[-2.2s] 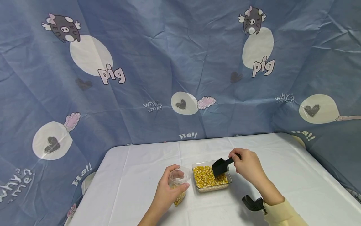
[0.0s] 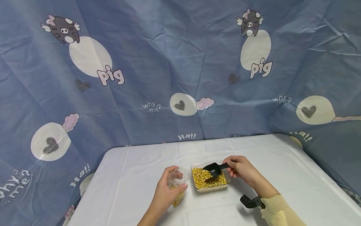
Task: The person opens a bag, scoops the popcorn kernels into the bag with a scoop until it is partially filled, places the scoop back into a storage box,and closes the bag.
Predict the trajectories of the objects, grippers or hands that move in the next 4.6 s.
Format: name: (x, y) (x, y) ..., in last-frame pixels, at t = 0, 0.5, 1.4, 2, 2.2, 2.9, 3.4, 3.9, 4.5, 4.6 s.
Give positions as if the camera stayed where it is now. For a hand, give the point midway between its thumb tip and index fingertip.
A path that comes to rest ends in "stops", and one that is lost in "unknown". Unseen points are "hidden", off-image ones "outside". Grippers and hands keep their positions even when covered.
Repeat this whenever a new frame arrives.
black plastic scoop: (214, 169) (214, 167) (210, 163) (201, 167) (198, 169) (189, 174) (187, 174) stops
right hand: (221, 163) (222, 161) (220, 156) (212, 158) (210, 160) (200, 166) (197, 167) (195, 170) stops

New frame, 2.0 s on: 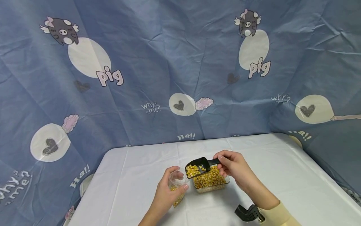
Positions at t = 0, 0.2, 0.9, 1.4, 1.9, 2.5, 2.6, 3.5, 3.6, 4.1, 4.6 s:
black plastic scoop: (200, 166) (197, 168) (189, 174) (186, 174) (185, 174) (185, 176) (185, 176) (202, 163) (203, 163) (196, 169) (198, 165)
right hand: (211, 158) (209, 159) (199, 165) (196, 167) (194, 170) (193, 169) (193, 169) (211, 155) (212, 155) (205, 160) (209, 156)

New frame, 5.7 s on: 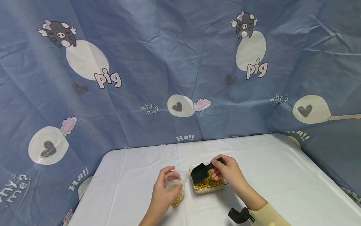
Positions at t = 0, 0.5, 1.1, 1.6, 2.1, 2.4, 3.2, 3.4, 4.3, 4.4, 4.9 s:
black plastic scoop: (202, 172) (206, 173) (218, 166) (218, 170) (215, 172) (215, 172) (213, 169) (212, 168) (204, 164) (202, 164) (194, 171)
right hand: (207, 162) (211, 162) (220, 157) (220, 159) (219, 165) (219, 166) (221, 164) (221, 162) (215, 158) (213, 159) (205, 164)

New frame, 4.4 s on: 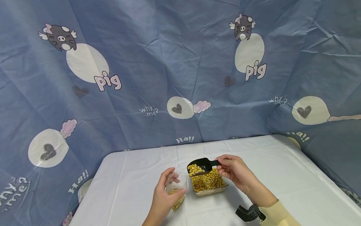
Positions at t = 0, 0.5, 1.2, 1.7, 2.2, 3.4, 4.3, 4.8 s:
black plastic scoop: (202, 166) (194, 173) (185, 179) (183, 178) (182, 178) (202, 168) (206, 180) (212, 178)
right hand: (213, 160) (204, 165) (194, 172) (190, 175) (189, 177) (210, 162) (213, 172) (219, 170)

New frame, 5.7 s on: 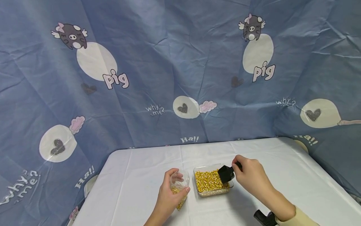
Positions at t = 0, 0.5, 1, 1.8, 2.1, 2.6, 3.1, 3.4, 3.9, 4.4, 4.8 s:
black plastic scoop: (227, 173) (224, 176) (221, 177) (219, 178) (219, 177) (219, 177) (218, 177) (218, 175) (217, 174) (215, 172) (211, 170)
right hand: (230, 166) (228, 168) (227, 171) (226, 172) (226, 172) (227, 174) (227, 173) (227, 171) (227, 170) (225, 167) (222, 164)

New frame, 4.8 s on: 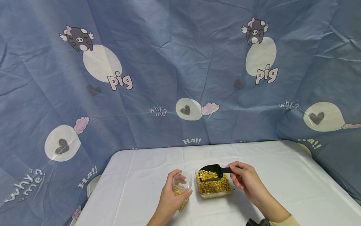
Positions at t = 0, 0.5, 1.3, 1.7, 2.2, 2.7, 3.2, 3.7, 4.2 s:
black plastic scoop: (213, 172) (205, 170) (193, 174) (190, 176) (188, 178) (187, 177) (186, 177) (184, 176) (190, 175)
right hand: (224, 166) (217, 164) (204, 165) (200, 167) (196, 170) (193, 171) (190, 172) (188, 172) (196, 168)

